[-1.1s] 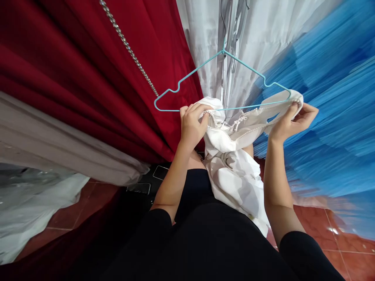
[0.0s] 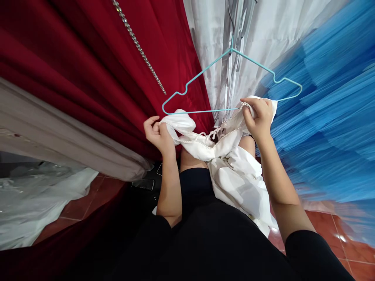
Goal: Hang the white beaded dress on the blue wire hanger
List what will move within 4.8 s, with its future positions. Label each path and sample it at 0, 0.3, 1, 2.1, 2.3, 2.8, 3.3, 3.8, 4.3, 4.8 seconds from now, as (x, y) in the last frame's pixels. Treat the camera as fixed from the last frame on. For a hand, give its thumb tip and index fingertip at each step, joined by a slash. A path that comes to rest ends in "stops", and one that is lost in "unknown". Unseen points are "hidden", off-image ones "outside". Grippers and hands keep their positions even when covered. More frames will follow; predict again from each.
left hand: (162, 120)/(158, 118) (151, 83)/(145, 81) (225, 111)/(233, 114) (217, 113)/(228, 115) (218, 114)/(229, 115) (220, 114)/(228, 116) (185, 99)/(182, 87) (169, 114)/(166, 115) (213, 117)/(221, 114) (213, 118)/(220, 111)
right hand: (244, 106)/(238, 102) (243, 108)/(238, 103) (243, 112)/(238, 106) (291, 95)/(299, 91) (281, 83)/(291, 81) (226, 118)/(222, 108) (226, 112)/(223, 112) (224, 112)/(223, 112) (227, 122)/(225, 113) (272, 85)/(269, 80)

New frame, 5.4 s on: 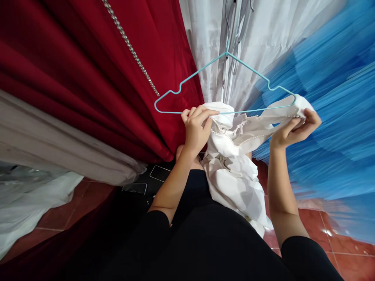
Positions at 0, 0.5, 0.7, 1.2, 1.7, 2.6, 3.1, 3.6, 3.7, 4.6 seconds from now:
white beaded dress: (233, 164) (231, 167) (231, 169) (227, 165) (231, 166) (228, 162) (227, 161) (225, 163) stops
left hand: (208, 117)/(218, 117) (210, 125)/(218, 123) (191, 135)/(194, 130) (146, 80)/(145, 81) (221, 112)/(229, 113) (216, 115)/(227, 116) (216, 114)/(228, 116) (211, 115)/(218, 110) (199, 110)/(197, 96) (202, 127)/(205, 128)
right hand: (299, 120)/(303, 112) (239, 113)/(232, 109) (236, 113)/(229, 110) (238, 114)/(232, 112) (237, 115)/(233, 113) (289, 88)/(298, 96) (266, 86)/(273, 95) (225, 120)/(224, 113) (228, 116)/(225, 112) (223, 112)/(223, 114)

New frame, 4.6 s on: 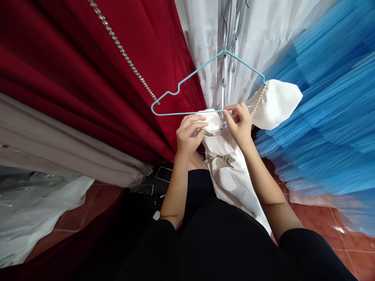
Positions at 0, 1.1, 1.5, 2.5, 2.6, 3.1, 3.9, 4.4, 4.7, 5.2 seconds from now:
left hand: (204, 126)/(207, 127) (202, 114)/(210, 114) (207, 115)/(215, 112) (188, 85)/(178, 75) (203, 94)/(201, 87) (220, 114)/(228, 116) (216, 113)/(225, 115) (220, 120)/(227, 117) (188, 105)/(180, 93) (152, 117)/(152, 113)
right hand: (224, 109)/(224, 112) (300, 90)/(296, 89) (240, 115)/(236, 108) (233, 112)/(230, 113) (234, 111)/(231, 112) (251, 118)/(249, 110) (255, 78)/(264, 72) (229, 119)/(225, 111) (229, 116)/(225, 112) (223, 110)/(224, 113)

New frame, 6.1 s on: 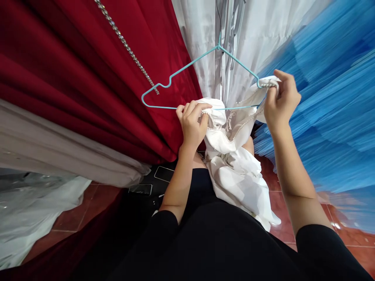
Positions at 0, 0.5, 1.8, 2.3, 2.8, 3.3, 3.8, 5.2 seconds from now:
blue wire hanger: (216, 79) (217, 78) (223, 78) stops
white beaded dress: (234, 162) (237, 162) (230, 162) (229, 161) (232, 163) (232, 163) (232, 157) (227, 156)
left hand: (205, 110)/(210, 109) (206, 111)/(213, 111) (133, 102)/(131, 92) (138, 82)/(136, 77) (180, 80)/(176, 65) (218, 113)/(227, 114) (217, 114)/(226, 115) (214, 107)/(220, 96)
right hand: (272, 80)/(273, 72) (278, 116)/(277, 115) (234, 114)/(231, 111) (235, 115)/(230, 111) (233, 116)/(232, 111) (251, 115)/(247, 112) (311, 82)/(314, 88) (230, 113)/(225, 107)

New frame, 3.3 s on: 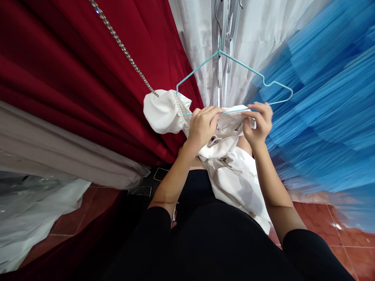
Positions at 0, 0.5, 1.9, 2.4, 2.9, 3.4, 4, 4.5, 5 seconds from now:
white beaded dress: (230, 164) (230, 158) (225, 158) (226, 158) (226, 157) (231, 161) (233, 163) (232, 162) (230, 165)
left hand: (215, 115)/(224, 116) (214, 116)/(224, 117) (212, 110)/(217, 99) (175, 103)/(176, 92) (122, 99)/(132, 105) (204, 111)/(207, 110) (208, 116)/(210, 116) stops
right hand: (247, 118)/(243, 115) (303, 86)/(306, 91) (228, 116)/(222, 110) (225, 112)/(222, 113) (223, 111)/(223, 114) (222, 118)/(216, 111) (265, 82)/(262, 80) (300, 99)/(295, 99) (228, 118)/(223, 115)

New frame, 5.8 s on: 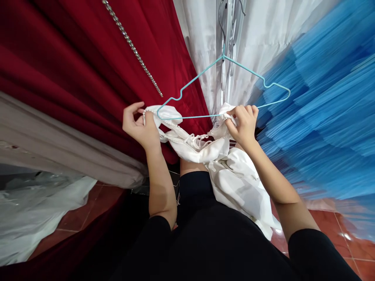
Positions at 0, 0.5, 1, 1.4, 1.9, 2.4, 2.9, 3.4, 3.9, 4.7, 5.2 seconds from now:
white beaded dress: (231, 166) (230, 165) (231, 167) (230, 164) (232, 162) (229, 161) (226, 162) (228, 159) (230, 166) (232, 164) (232, 161)
left hand: (148, 110)/(142, 104) (174, 77)/(170, 73) (222, 125)/(224, 113) (217, 125)/(223, 111) (215, 126)/(224, 110) (215, 127)/(221, 110) (194, 107)/(187, 87) (144, 88)/(151, 89) (177, 122)/(174, 124) (203, 121)/(208, 114) (196, 114)/(203, 114)
right hand: (227, 117)/(228, 118) (229, 121)/(226, 120) (229, 118)/(228, 118) (261, 117)/(264, 110) (292, 79)/(296, 81) (230, 111)/(227, 106) (221, 120)/(216, 111) (228, 118)/(218, 110) (224, 120)/(215, 110) (240, 110)/(238, 95) (300, 86)/(292, 80)

